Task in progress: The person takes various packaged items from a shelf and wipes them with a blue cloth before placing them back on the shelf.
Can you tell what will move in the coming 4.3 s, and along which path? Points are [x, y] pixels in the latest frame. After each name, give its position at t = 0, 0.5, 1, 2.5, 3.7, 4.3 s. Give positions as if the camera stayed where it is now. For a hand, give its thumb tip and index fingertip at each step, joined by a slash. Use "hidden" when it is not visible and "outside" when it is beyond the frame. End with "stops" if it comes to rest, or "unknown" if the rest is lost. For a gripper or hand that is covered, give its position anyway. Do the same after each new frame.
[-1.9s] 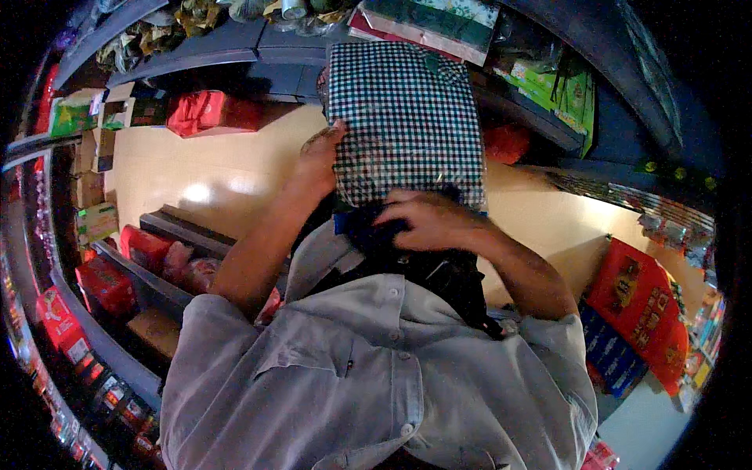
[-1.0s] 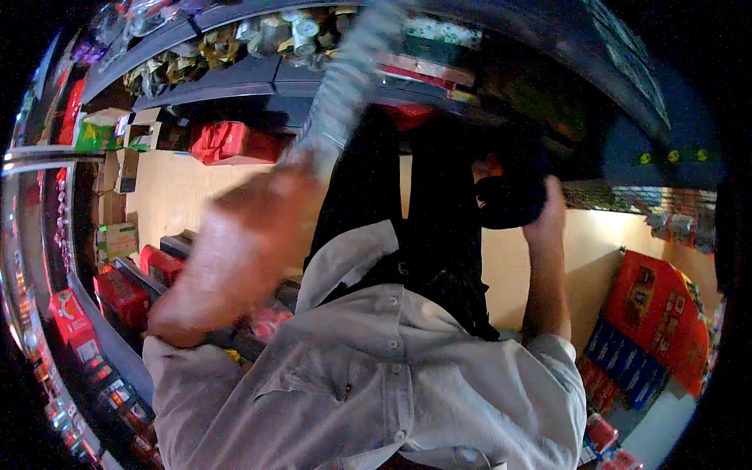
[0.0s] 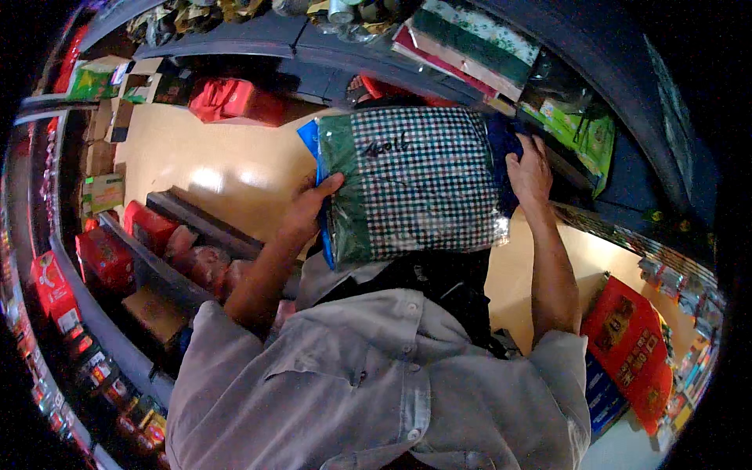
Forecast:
green checkered fabric package: [409, 182] [408, 178] [403, 178] [404, 183] [394, 170] [406, 170]
dark blue cloth: [503, 159] [384, 214] [433, 132] [365, 142] [447, 145] [469, 150]
left hand: [341, 174]/[346, 167] [336, 171]/[341, 164] [323, 160]/[344, 162] [321, 164]/[337, 163] [316, 148]/[341, 150] [345, 165]/[355, 161]
right hand: [507, 153]/[515, 131] [400, 240]/[385, 217] [432, 118]/[432, 93] [401, 156]/[383, 136] [463, 151]/[459, 126] [484, 174]/[483, 145]

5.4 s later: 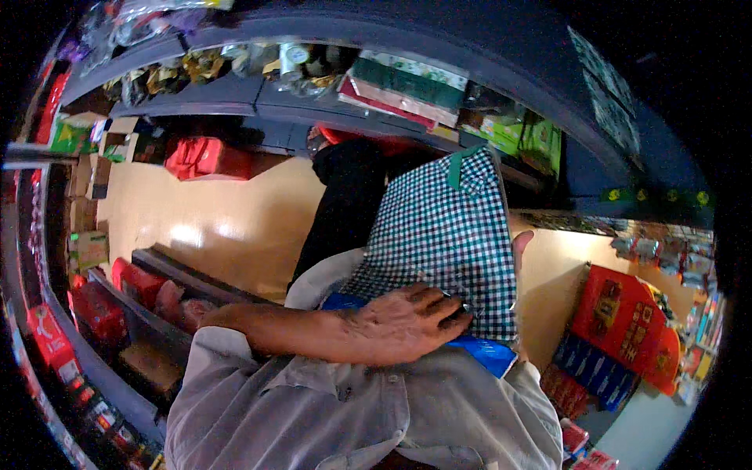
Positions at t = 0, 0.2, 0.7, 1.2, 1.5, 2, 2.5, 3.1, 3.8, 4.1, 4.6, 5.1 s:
green checkered fabric package: [444, 247] [478, 254] [473, 192] [515, 163] [544, 151] [618, 115] [614, 101] [617, 105] [599, 104] [604, 102] [602, 101] [620, 99]
left hand: [436, 338]/[466, 317] [452, 352]/[487, 331] [379, 271]/[410, 208] [278, 139]/[354, 132] [407, 187]/[424, 149] [594, 146]/[566, 117] [401, 186]/[400, 173] [381, 153]/[376, 135] [387, 178]/[387, 162] stops
right hand: [481, 248]/[481, 232] [520, 250]/[503, 236] [527, 231]/[507, 205] [596, 205]/[630, 184] [600, 214]/[625, 180] [670, 128]/[684, 132] [608, 116]/[617, 110] [606, 130]/[616, 116] [629, 116]/[644, 122] [645, 106]/[652, 109] [627, 106]/[641, 110] [586, 67]/[595, 69]

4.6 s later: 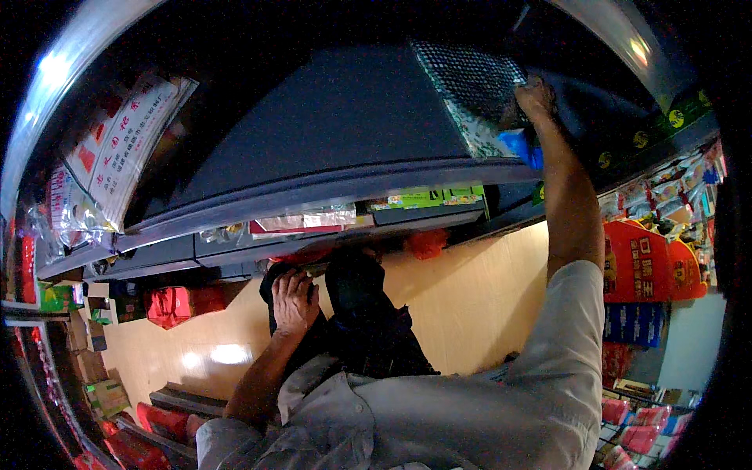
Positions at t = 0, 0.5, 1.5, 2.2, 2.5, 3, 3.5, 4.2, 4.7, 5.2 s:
green checkered fabric package: [484, 96] [491, 95] [504, 96] [470, 102] [483, 110] stops
dark blue cloth: [349, 334] [349, 334] [349, 334] [349, 334] [349, 334] [349, 334] [354, 337] [360, 341] [489, 301] [285, 324]
green floral fabric package: [302, 213] [302, 213] [302, 213] [302, 213] [302, 213] [313, 209] [300, 263] [293, 271] [340, 329] [331, 330]
left hand: [314, 289]/[307, 279] [313, 289]/[309, 277] [315, 286]/[309, 275] [314, 285]/[307, 273] [280, 239]/[262, 226] [265, 205]/[244, 193] [268, 300]/[265, 283] [270, 304]/[273, 296] [294, 363]/[296, 355] [301, 375]/[303, 370]
right hand: [511, 83]/[527, 75] [440, 86]/[452, 79] [435, 65]/[435, 66] [482, 91]/[495, 81] [413, 279]/[413, 263] [377, 310]/[380, 289] [362, 310]/[372, 267] [382, 336]/[372, 307] [513, 297]/[497, 269] [307, 324]/[288, 317]

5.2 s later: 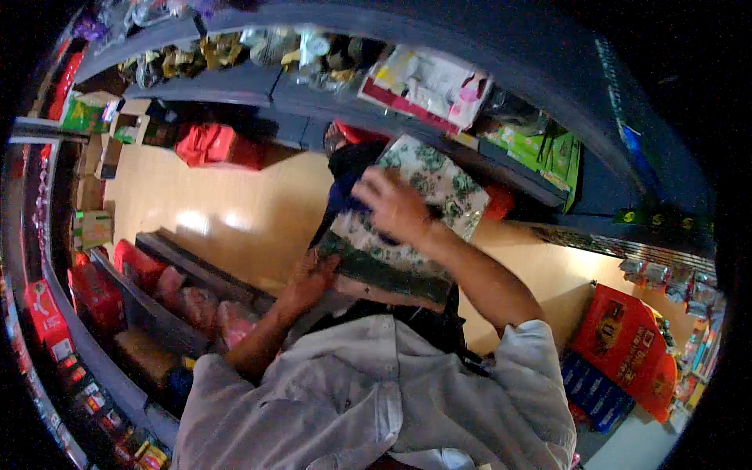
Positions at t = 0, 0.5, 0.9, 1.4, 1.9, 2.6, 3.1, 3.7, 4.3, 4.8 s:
dark blue cloth: [353, 194] [471, 174] [382, 212] [430, 125] [397, 177] [422, 170] [382, 168] [476, 213] [528, 199] [343, 168]
green floral fabric package: [402, 223] [388, 227] [392, 209] [386, 197] [383, 197] [387, 216] [372, 206] [352, 200] [385, 226] [380, 229]
left hand: [336, 258]/[339, 255] [320, 245]/[328, 256] [307, 217]/[323, 215] [318, 211]/[321, 206] [321, 231]/[322, 223] [335, 273]/[334, 275] [344, 173]/[350, 165] [313, 163]/[310, 149] [400, 286]/[413, 261] [307, 205]/[310, 204]
right hand: [374, 206]/[361, 188] [479, 152]/[483, 142] [408, 241]/[389, 226] [425, 153]/[428, 123] [405, 214]/[398, 190] [432, 203]/[427, 173] [389, 190]/[388, 162] [485, 205]/[485, 189] [553, 203]/[543, 180] [370, 187]/[355, 169]

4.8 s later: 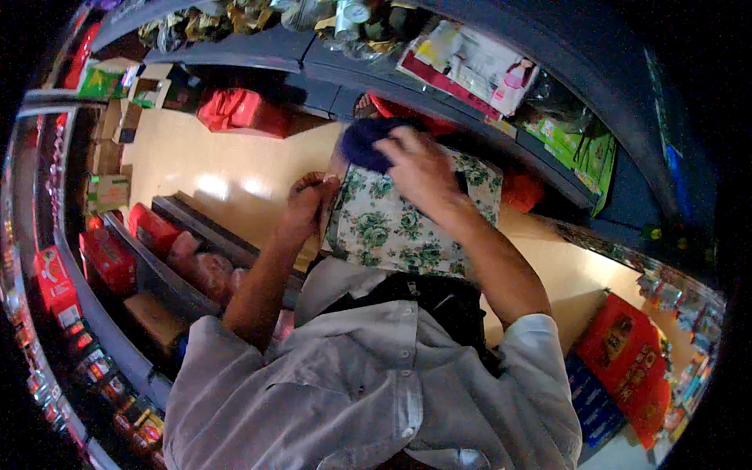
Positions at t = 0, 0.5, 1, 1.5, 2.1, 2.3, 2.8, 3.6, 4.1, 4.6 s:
dark blue cloth: [374, 143] [470, 250] [347, 173] [332, 231] [467, 246] [500, 223] [460, 184] [497, 261] [573, 263] [395, 143]
green floral fabric package: [409, 211] [410, 204] [410, 208] [409, 200] [402, 185] [403, 194] [401, 189] [405, 190] [491, 154] [426, 194]
left hand: [332, 179]/[335, 179] [340, 184]/[344, 184] [327, 193]/[339, 184] [320, 221]/[334, 218] [319, 196]/[335, 193] [317, 198]/[328, 191] [323, 208]/[323, 195] [379, 249]/[397, 233] [388, 98]/[399, 111] [387, 197]/[392, 197]
right hand: [400, 166]/[386, 146] [490, 267]/[484, 244] [371, 180]/[354, 163] [349, 260]/[327, 242] [490, 260]/[479, 242] [508, 224]/[506, 196] [482, 182]/[474, 156] [526, 261]/[519, 243] [595, 263]/[592, 237] [415, 181]/[405, 148]

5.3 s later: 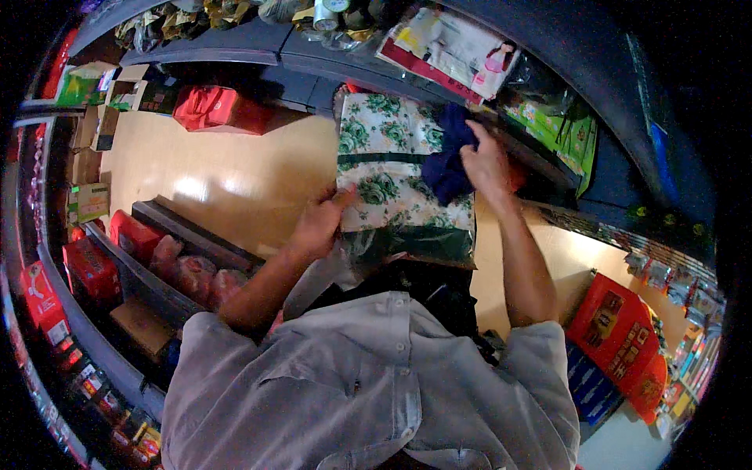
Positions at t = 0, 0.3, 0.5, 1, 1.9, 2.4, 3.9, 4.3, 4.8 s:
dark blue cloth: [450, 155] [355, 202] [396, 237] [489, 151] [458, 189] hidden hidden hidden hidden
green floral fabric package: [404, 182] [401, 177] [401, 178] [394, 180] [276, 153] [472, 127] [663, 126] [668, 122] [662, 128]
left hand: [353, 187]/[361, 186] [340, 194]/[344, 181] [347, 169]/[353, 169] [339, 169]/[344, 169] [201, 140]/[215, 110] [329, 110]/[353, 98] [658, 133]/[653, 129] [665, 127]/[656, 131] [650, 125]/[644, 122]
right hand: [466, 146]/[468, 120] [382, 239]/[359, 216] [432, 260]/[410, 247] [503, 161]/[505, 129] [450, 220]/[463, 175] [520, 190]/[531, 158] [675, 137]/[682, 135] [688, 138]/[692, 133] [677, 130]/[687, 127]

